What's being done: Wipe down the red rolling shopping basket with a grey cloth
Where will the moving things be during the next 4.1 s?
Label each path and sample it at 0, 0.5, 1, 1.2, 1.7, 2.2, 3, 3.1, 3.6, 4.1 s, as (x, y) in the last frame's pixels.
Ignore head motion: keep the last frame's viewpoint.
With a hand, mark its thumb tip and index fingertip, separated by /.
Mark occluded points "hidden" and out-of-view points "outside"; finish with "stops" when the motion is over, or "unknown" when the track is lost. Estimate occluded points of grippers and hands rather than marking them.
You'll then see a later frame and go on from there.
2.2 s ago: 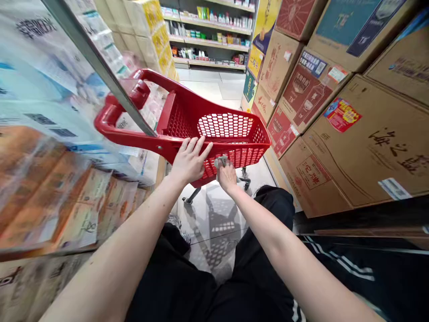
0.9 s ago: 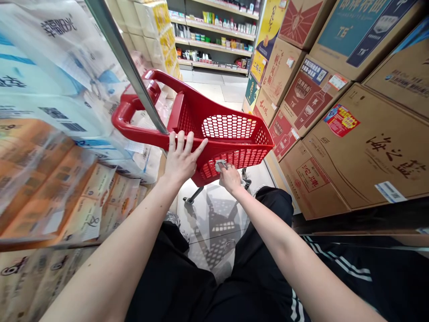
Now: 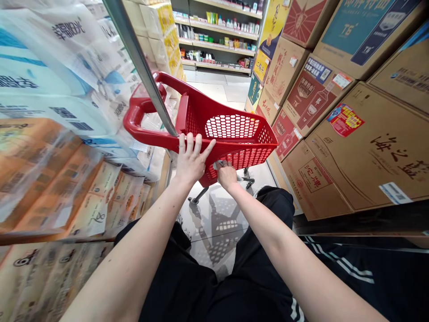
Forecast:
grey cloth: (220, 165) (217, 170) (224, 173) (223, 167) (228, 168) (232, 169) (241, 180) (238, 177) (233, 166) (240, 174)
right hand: (220, 171)/(217, 162) (216, 174)/(213, 167) (226, 179)/(222, 170) (223, 172)/(220, 165) (229, 175)/(226, 165) (233, 175)/(232, 166) (242, 181)/(241, 174) (239, 178)/(238, 171) (231, 170)/(232, 162) (242, 176)/(241, 170)

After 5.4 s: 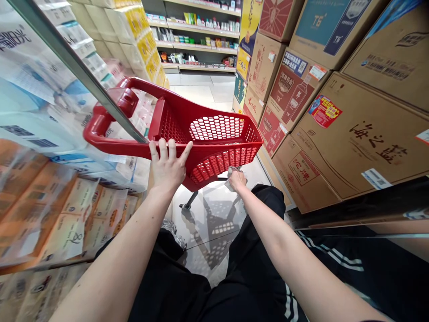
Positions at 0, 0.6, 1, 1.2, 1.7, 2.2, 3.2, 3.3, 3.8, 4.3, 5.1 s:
red rolling shopping basket: (191, 139) (190, 138) (189, 137) (187, 135) (185, 135) (184, 136) (184, 136) (183, 135) (184, 136) (182, 136) (178, 136)
grey cloth: (232, 174) (232, 165) (232, 163) (231, 163) (233, 164) (236, 165) (237, 164) (237, 164) (243, 162) (233, 164) (227, 176)
left hand: (188, 169)/(193, 142) (186, 166)/(190, 143) (194, 164)/(194, 142) (196, 163)/(201, 144) (194, 163)/(197, 142) (191, 164)/(194, 142) (191, 161)/(193, 141) (191, 162)/(193, 141) (189, 162)/(192, 142) (188, 162)/(192, 143) (185, 165)/(189, 144)
right hand: (233, 175)/(232, 170) (232, 170)/(230, 161) (233, 169)/(232, 160) (230, 169)/(229, 159) (233, 168)/(232, 160) (237, 168)/(237, 161) unknown

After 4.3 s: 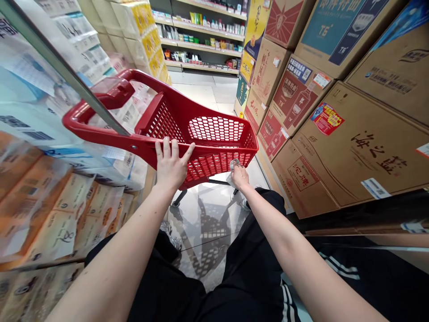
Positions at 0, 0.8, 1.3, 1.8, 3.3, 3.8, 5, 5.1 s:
red rolling shopping basket: (185, 136) (181, 136) (183, 138) (183, 138) (187, 141) (193, 141) stops
grey cloth: (234, 166) (226, 178) (215, 181) (191, 149) (214, 154) (256, 153) (187, 154) (186, 154)
left hand: (190, 163)/(194, 144) (186, 166)/(191, 144) (183, 170)/(191, 146) (181, 168)/(180, 141) (180, 156)/(190, 148) (186, 156)/(194, 145) (156, 155)/(152, 149) (155, 156)/(151, 149)
right hand: (234, 170)/(234, 162) (226, 183)/(222, 176) (215, 185)/(213, 177) (194, 158)/(193, 144) (217, 154)/(216, 150) (258, 152)/(256, 148) (187, 155)/(183, 142) (185, 155)/(181, 142)

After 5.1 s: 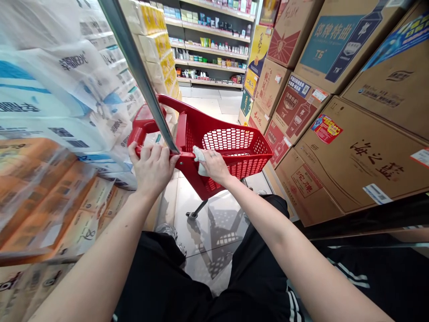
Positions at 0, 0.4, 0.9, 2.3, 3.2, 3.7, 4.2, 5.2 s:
red rolling shopping basket: (210, 148) (208, 147) (214, 146) (217, 144) stops
grey cloth: (200, 159) (239, 160) (221, 159) hidden (186, 142) (180, 120) (192, 155) (174, 138)
left hand: (177, 160)/(173, 155) (174, 158)/(171, 153) (182, 157)/(180, 152) (186, 155)/(185, 140) (184, 156)/(174, 131) (189, 159)/(179, 133) (191, 150)/(185, 133) (166, 136)/(160, 134)
right hand: (200, 160)/(197, 149) (238, 156)/(235, 152) (222, 151)/(219, 147) unknown

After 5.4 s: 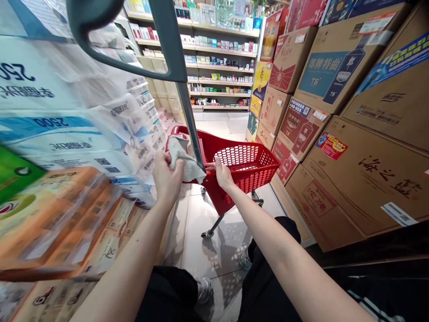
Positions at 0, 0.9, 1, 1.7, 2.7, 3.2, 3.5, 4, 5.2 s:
grey cloth: (184, 161) (212, 176) (204, 171) (204, 175) (204, 179) (206, 172) (205, 177) (199, 175) (221, 182)
left hand: (182, 161)/(176, 161) (217, 165)/(214, 165) (205, 161)/(201, 162) (210, 177)/(209, 170) (203, 188)/(209, 173) (209, 163)/(203, 171) (208, 183)/(211, 171) (201, 171)/(204, 172) (221, 185)/(228, 174)
right hand: (219, 158)/(204, 165) (231, 164)/(231, 175) (232, 165)/(231, 175) (232, 165)/(232, 175) (237, 166)/(239, 176) (230, 158)/(222, 159) (222, 150)/(218, 161) (218, 155)/(222, 166) (243, 160)/(248, 169)

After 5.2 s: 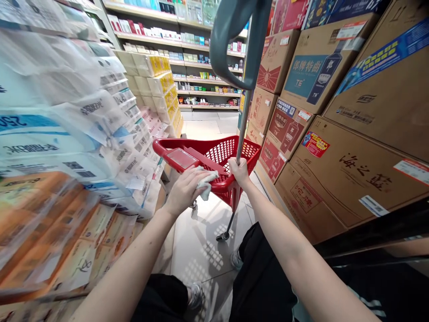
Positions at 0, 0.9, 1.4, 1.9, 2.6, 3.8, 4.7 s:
red rolling shopping basket: (211, 166) (203, 164) (200, 166) (196, 170) (192, 167) (204, 164) (207, 166)
grey cloth: (206, 183) (178, 163) (170, 164) (166, 175) hidden (176, 164) (183, 169)
left hand: (206, 187)/(213, 175) (190, 156)/(185, 159) (183, 153)/(177, 160) (166, 177)/(170, 164) unknown
right hand: (229, 161)/(234, 169) (227, 160)/(232, 172) (230, 159)/(235, 173) (231, 158)/(237, 170) (222, 158)/(229, 171) (240, 155)/(246, 145) (224, 165)/(230, 176)

